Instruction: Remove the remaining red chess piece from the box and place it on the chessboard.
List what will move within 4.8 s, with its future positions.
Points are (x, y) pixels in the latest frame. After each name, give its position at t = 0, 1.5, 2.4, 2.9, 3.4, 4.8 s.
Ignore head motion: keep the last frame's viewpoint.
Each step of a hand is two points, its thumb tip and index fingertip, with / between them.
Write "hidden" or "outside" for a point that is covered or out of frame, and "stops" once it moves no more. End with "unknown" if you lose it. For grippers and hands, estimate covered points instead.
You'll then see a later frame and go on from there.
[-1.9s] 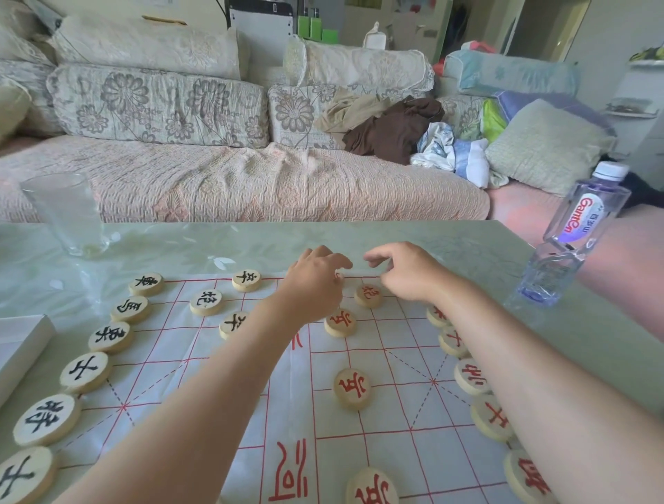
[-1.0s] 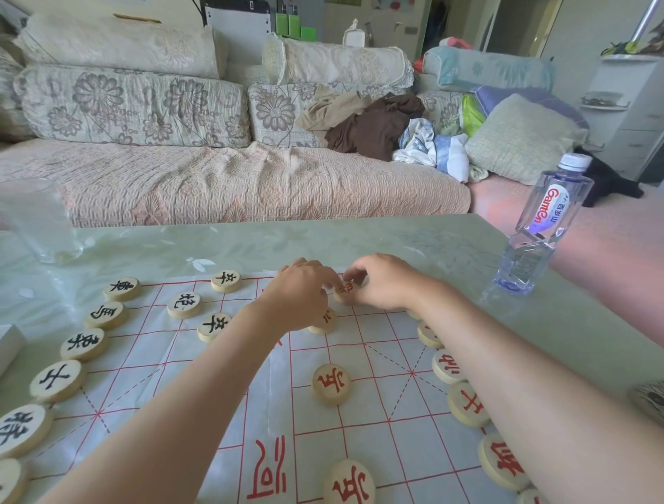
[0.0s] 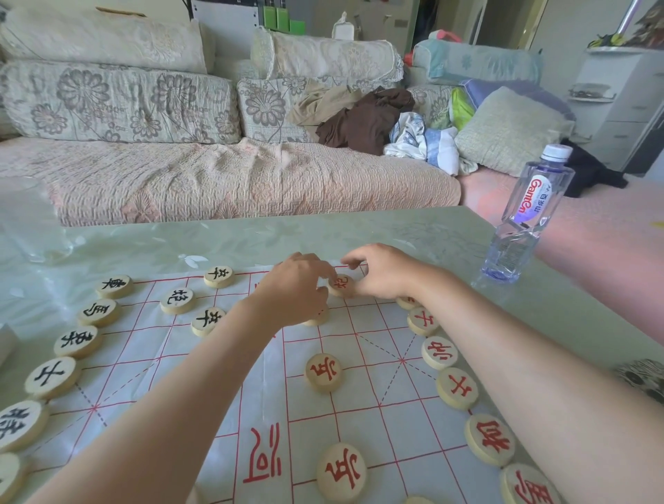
left hand: (320, 285)/(338, 278) outside outside/(539, 495) outside/(535, 474) outside/(527, 473) outside/(538, 474)
right hand: (332, 289)/(340, 262) outside (576, 493)/(523, 446) outside/(527, 463) outside/(521, 466) outside/(542, 465)

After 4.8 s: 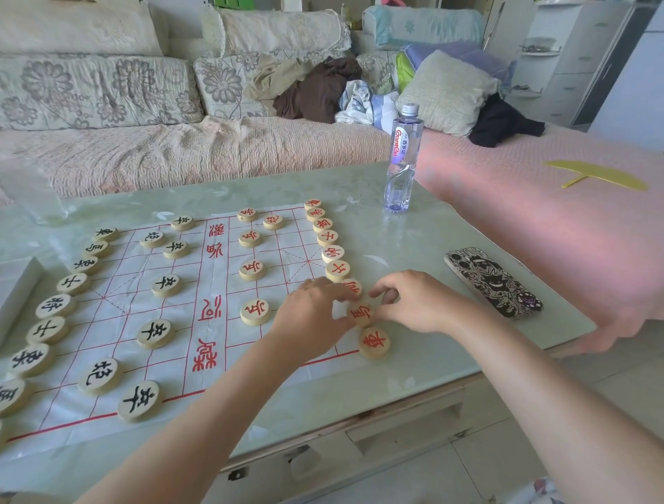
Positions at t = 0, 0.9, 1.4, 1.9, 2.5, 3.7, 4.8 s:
left hand: (360, 316)/(358, 294) (338, 296)/(342, 281) (332, 285)/(337, 264) (323, 271)/(326, 263) (338, 276)/(325, 262) (331, 254)/(321, 245) (318, 236)/(315, 228)
right hand: (368, 312)/(368, 294) (370, 284)/(360, 271) (358, 276)/(352, 261) (341, 266)/(339, 261) (344, 259)/(337, 258) (339, 250)/(334, 242) (331, 232)/(326, 227)

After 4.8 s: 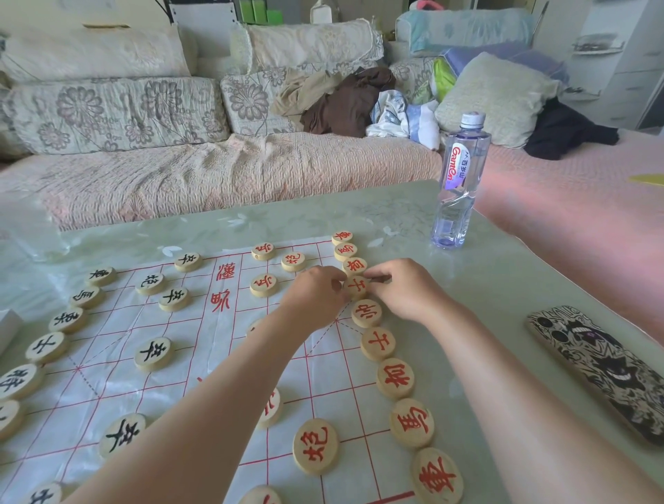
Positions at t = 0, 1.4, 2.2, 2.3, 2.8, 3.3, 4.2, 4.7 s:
left hand: (348, 286)/(345, 272) (336, 266)/(337, 256) (335, 255)/(329, 245) (331, 248)/(328, 237) (338, 249)/(336, 239) (312, 235)/(332, 230) (325, 232)/(337, 225) (327, 233)/(335, 229)
right hand: (366, 280)/(359, 273) (356, 260)/(355, 264) (365, 244)/(359, 238) (361, 241)/(356, 239) (350, 247)/(347, 245) (351, 228)/(346, 231) (347, 230)/(340, 225) (351, 228)/(346, 225)

